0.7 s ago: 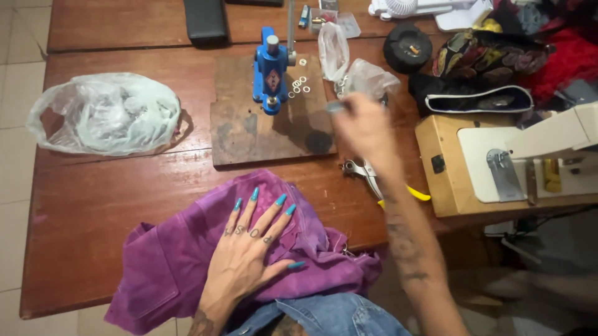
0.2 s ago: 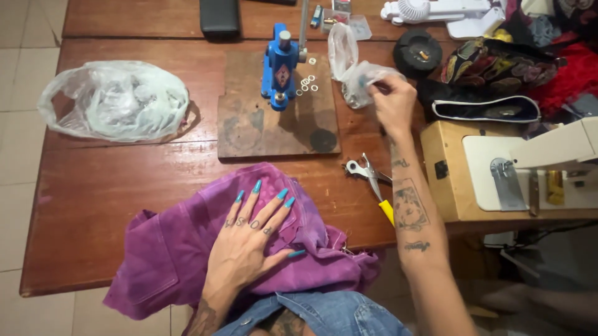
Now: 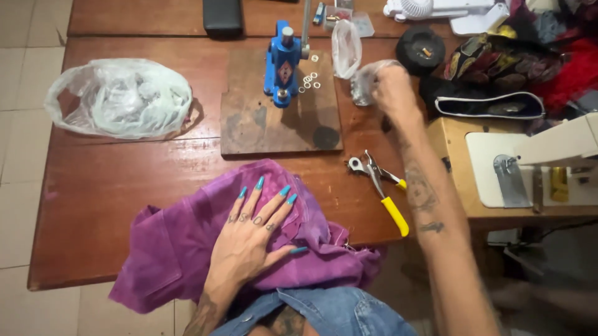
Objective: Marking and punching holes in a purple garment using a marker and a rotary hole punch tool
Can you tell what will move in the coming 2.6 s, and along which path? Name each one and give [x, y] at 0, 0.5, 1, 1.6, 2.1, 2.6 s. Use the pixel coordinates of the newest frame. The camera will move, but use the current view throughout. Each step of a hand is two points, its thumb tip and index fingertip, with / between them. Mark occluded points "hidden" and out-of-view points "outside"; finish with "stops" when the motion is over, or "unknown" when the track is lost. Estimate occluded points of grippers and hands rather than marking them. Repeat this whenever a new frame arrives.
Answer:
right hand: [380, 94]/[360, 82] [374, 99]/[366, 98] [379, 91]/[379, 80] [292, 99]/[292, 97] [283, 101]/[284, 98] [272, 99]/[297, 73]

